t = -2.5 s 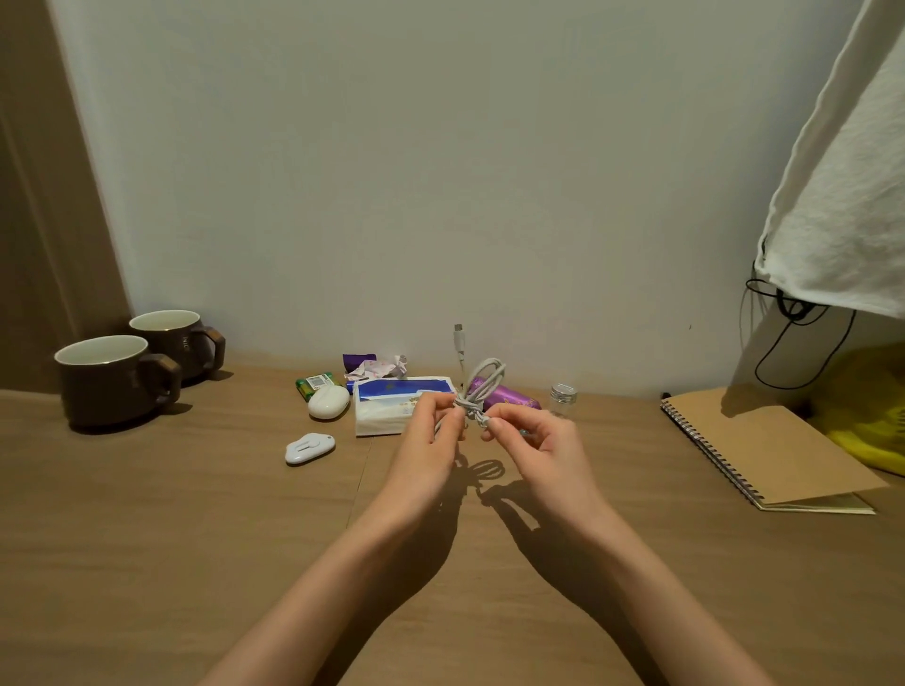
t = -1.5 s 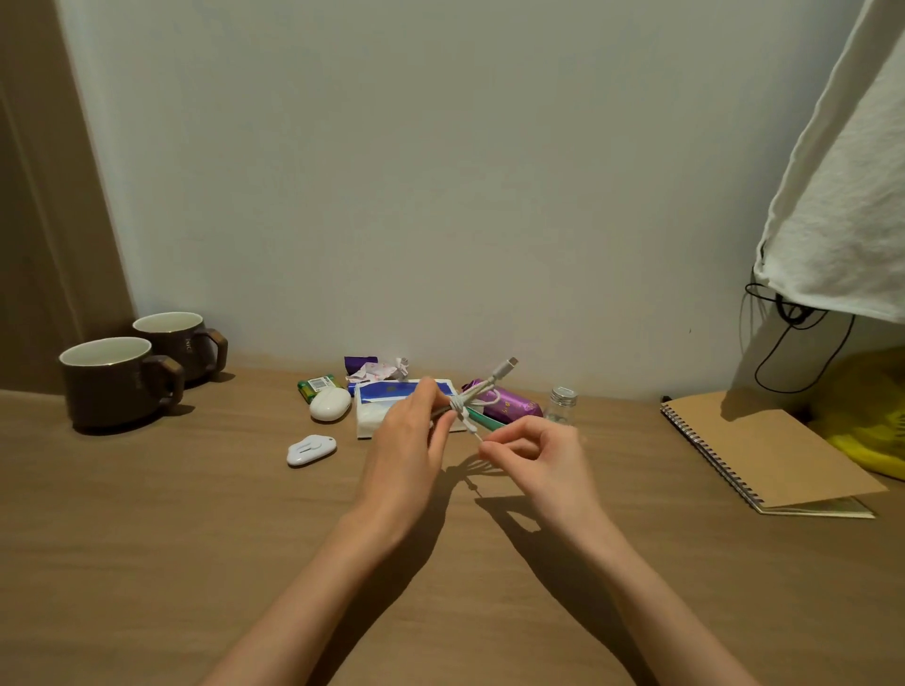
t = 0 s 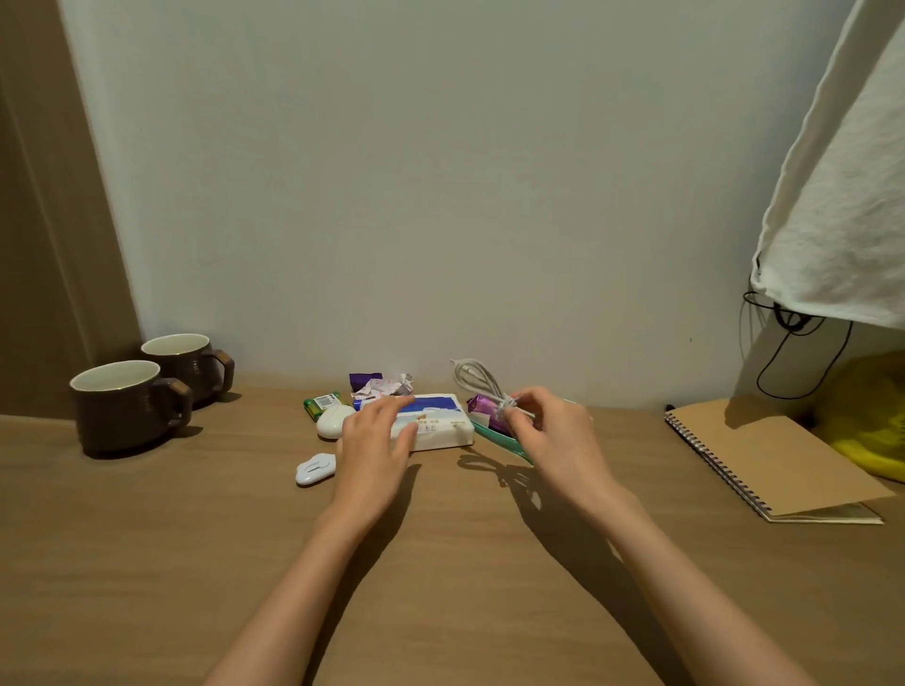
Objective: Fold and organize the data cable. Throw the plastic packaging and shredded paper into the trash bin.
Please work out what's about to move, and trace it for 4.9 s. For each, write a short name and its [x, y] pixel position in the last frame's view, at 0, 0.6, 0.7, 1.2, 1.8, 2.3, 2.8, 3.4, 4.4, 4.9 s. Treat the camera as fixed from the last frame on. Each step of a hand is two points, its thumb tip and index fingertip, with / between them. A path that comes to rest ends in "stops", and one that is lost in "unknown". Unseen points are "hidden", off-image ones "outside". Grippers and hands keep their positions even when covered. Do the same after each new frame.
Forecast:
white data cable: [498, 397] [460, 401] [465, 402] [499, 402] [488, 389] [448, 432] [440, 431] stops
blue and white tissue pack: [430, 421] [424, 420] [429, 420] [462, 417] [458, 407] stops
small translucent packaging scrap: hidden hidden hidden hidden hidden hidden hidden hidden [513, 379] [418, 397]
magenta soft packet: [489, 413] [489, 413] [489, 413] [489, 413] [489, 413] [489, 413] [489, 413] [512, 400] [530, 412] [530, 412]
left hand: [411, 420]/[411, 394] [409, 441]/[416, 413] [413, 439]/[423, 411] [448, 431]/[454, 405] [437, 411]/[435, 383] [427, 401]/[437, 385] [461, 427]/[474, 399] [456, 423]/[473, 399] [451, 417]/[462, 390] [406, 386]/[401, 376]
right hand: [506, 406]/[504, 404] [475, 399]/[477, 397] [474, 408]/[477, 402] [501, 419]/[510, 410] [488, 398]/[492, 379] [456, 427]/[457, 414] [531, 399]/[528, 376] [509, 386]/[525, 372] [526, 384]/[524, 396] [432, 398]/[432, 402]

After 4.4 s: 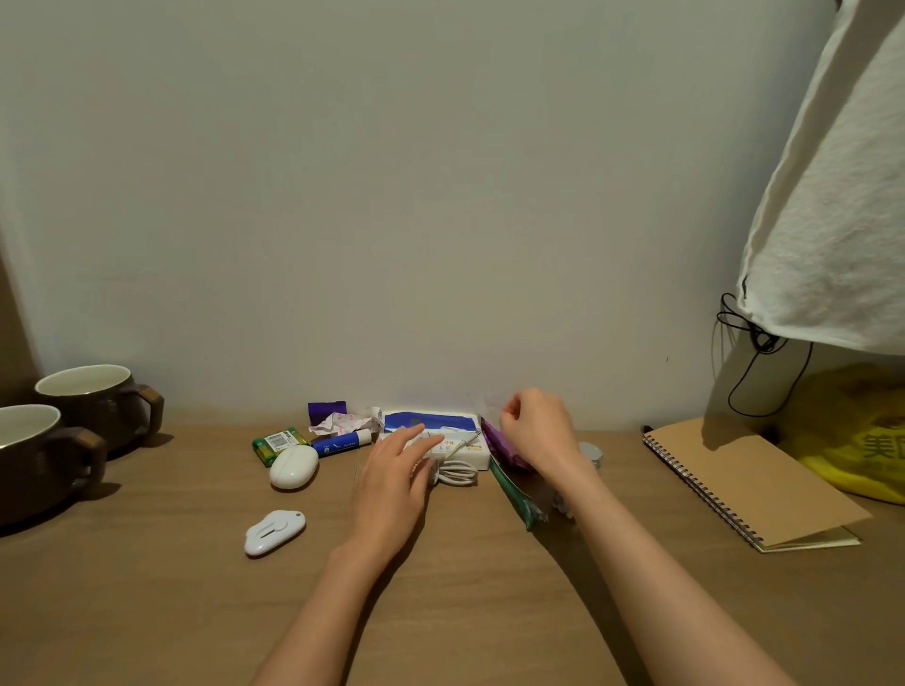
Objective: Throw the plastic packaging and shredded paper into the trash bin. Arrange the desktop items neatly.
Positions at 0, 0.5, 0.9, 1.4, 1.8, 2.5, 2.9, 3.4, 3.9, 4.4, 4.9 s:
small translucent packaging scrap: [495, 409] [395, 441] [259, 446] [247, 446] [185, 462] hidden outside outside hidden hidden hidden
crumpled white and pink paper: [344, 423] [344, 423] [344, 423] [350, 414] [313, 413] outside outside outside outside hidden hidden
left hand: [430, 456]/[441, 424] [381, 428]/[374, 415] [240, 435]/[235, 428] [230, 436]/[227, 428] [159, 447]/[155, 438] unknown
right hand: [510, 414]/[507, 427] [412, 440]/[411, 444] [370, 421]/[366, 391] [378, 391]/[377, 383] [356, 391]/[352, 370] unknown

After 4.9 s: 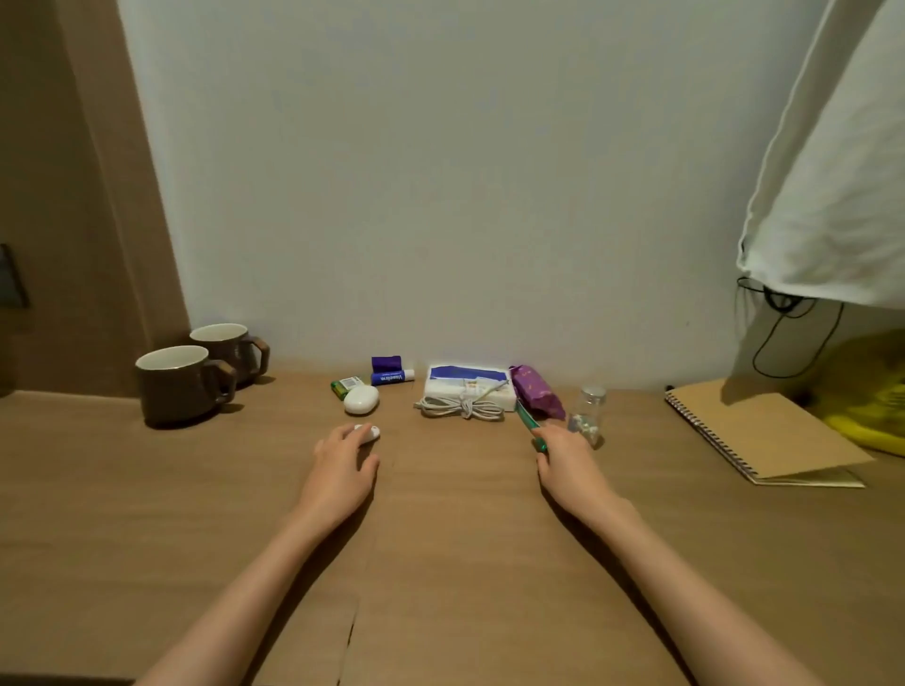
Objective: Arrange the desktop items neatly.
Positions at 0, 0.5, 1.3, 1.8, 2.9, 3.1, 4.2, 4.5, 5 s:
white cloud-shaped cutter: [369, 434] [397, 420] stops
white oval earbud case: [361, 399] [361, 399] [361, 399] hidden [380, 395] [384, 395] [402, 388] stops
magenta soft packet: [537, 392] [537, 392] [529, 377] [527, 371] [532, 389] stops
slim teal packet: [530, 424] [522, 423] [520, 408] stops
left hand: [375, 450]/[368, 418] [400, 429]/[400, 406] [421, 404]/[422, 378] [387, 392]/[386, 369] [389, 402]/[377, 378] [388, 397]/[379, 376] [367, 372]/[354, 355] [359, 365]/[369, 353] [374, 358]/[372, 352]
right hand: [543, 455]/[531, 438] [515, 425]/[518, 411] [520, 414]/[530, 369] [510, 405]/[515, 365] [391, 370]/[393, 362] [392, 369]/[398, 363] [393, 356]/[408, 355] stops

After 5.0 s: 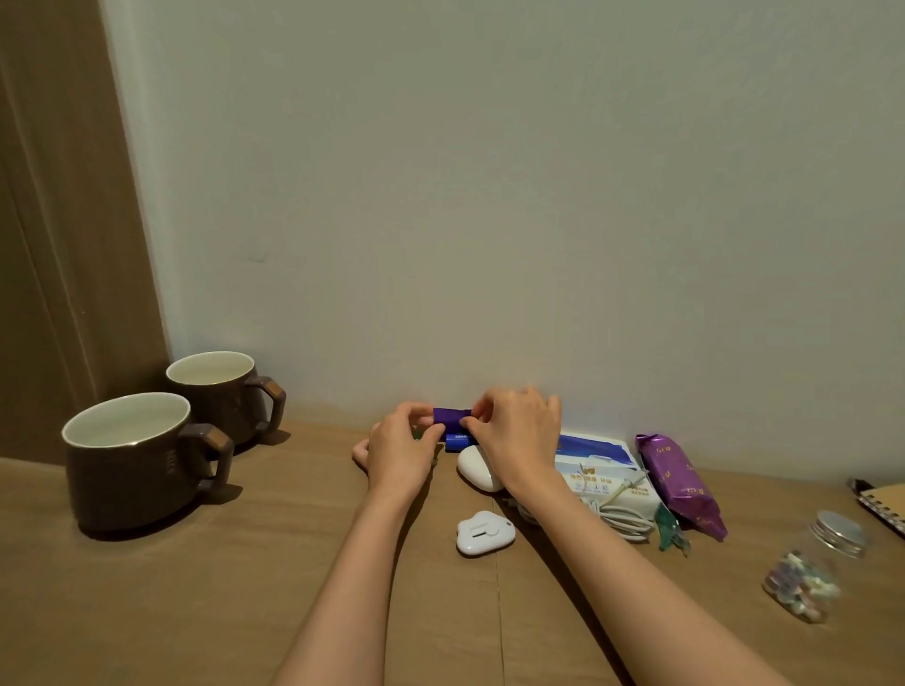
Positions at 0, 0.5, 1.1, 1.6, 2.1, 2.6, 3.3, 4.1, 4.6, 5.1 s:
small dark purple wrapper: [451, 420] [398, 382] [304, 471] hidden hidden hidden hidden hidden hidden hidden
left hand: [435, 415]/[432, 404] [378, 387]/[376, 382] [257, 463]/[254, 443] unknown
right hand: [465, 405]/[478, 404] [466, 401]/[464, 383] [350, 503]/[348, 460] unknown

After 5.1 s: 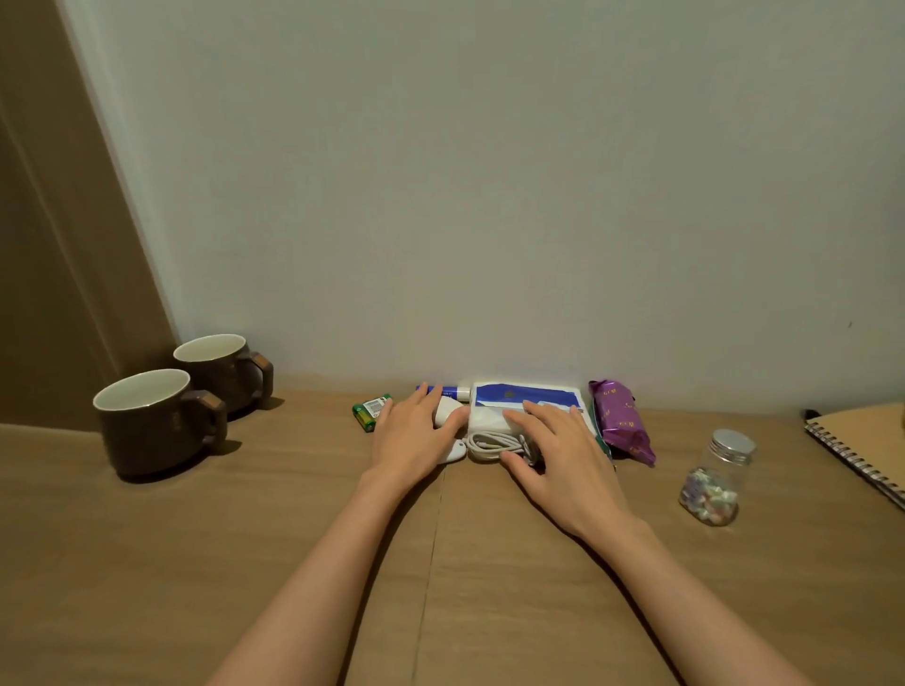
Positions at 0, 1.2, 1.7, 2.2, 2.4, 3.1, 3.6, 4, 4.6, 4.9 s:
white cloud-shaped cutter: [454, 451] [454, 451] [430, 431] [451, 433] [451, 432] [443, 432] stops
green battery pack: [372, 410] [372, 410] [372, 410] [372, 410] [372, 410] [382, 410] [388, 410] [399, 402] stops
left hand: [461, 403]/[440, 379] [418, 406]/[430, 386] [422, 434]/[429, 418] [444, 434]/[450, 417] [447, 437]/[451, 417] [410, 406]/[411, 381] [381, 418]/[371, 387] [384, 410]/[389, 383] [387, 404]/[379, 374] [407, 410]/[390, 374]
right hand: [504, 449]/[508, 407] [503, 452]/[508, 409] [504, 452]/[508, 411] [503, 454]/[508, 411] [506, 453]/[509, 412] [505, 454]/[508, 413] [506, 451]/[505, 414] [505, 452]/[504, 415] [622, 410]/[630, 369] [667, 465]/[701, 410]

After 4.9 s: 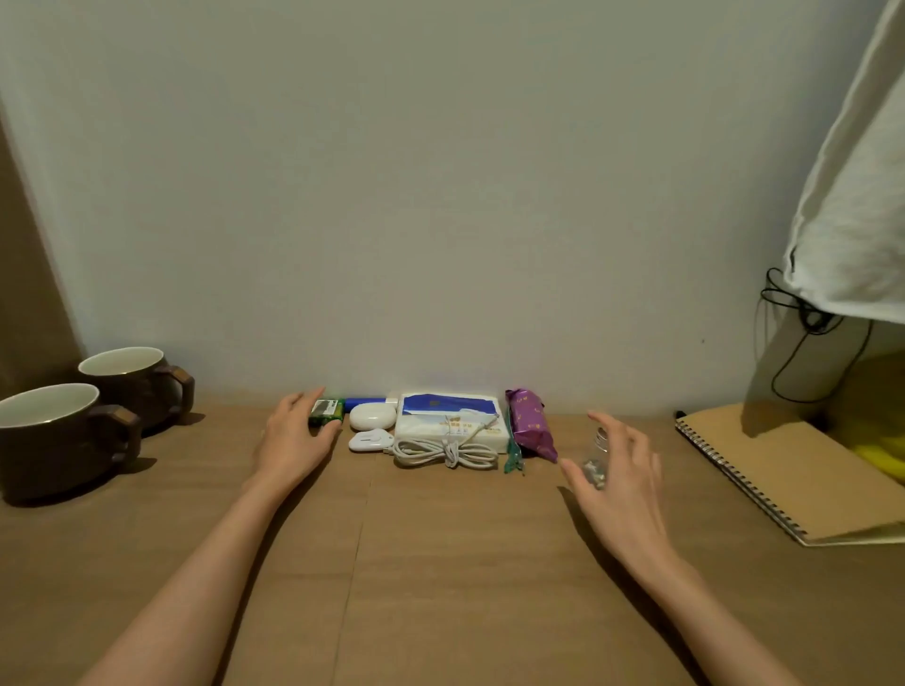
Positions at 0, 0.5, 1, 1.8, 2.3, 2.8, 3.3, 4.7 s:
green battery pack: [325, 412] [332, 406] [329, 408] [385, 415] [573, 433] [601, 450] [574, 443] [581, 440]
small glass jar with silver lid: [598, 464] [578, 413] [558, 396] [565, 394] stops
left hand: [336, 421]/[320, 386] [340, 415]/[327, 393] [326, 428]/[318, 400] [366, 411]/[381, 397] [496, 419]/[494, 405] [531, 466]/[536, 427] [542, 466]/[541, 426] [437, 455]/[434, 422]
right hand: [564, 460]/[590, 411] [567, 422]/[587, 378] [557, 406]/[574, 359] [429, 418]/[423, 379] [566, 410]/[561, 405] [597, 426]/[594, 427] [572, 421]/[568, 426] [576, 453]/[567, 423]

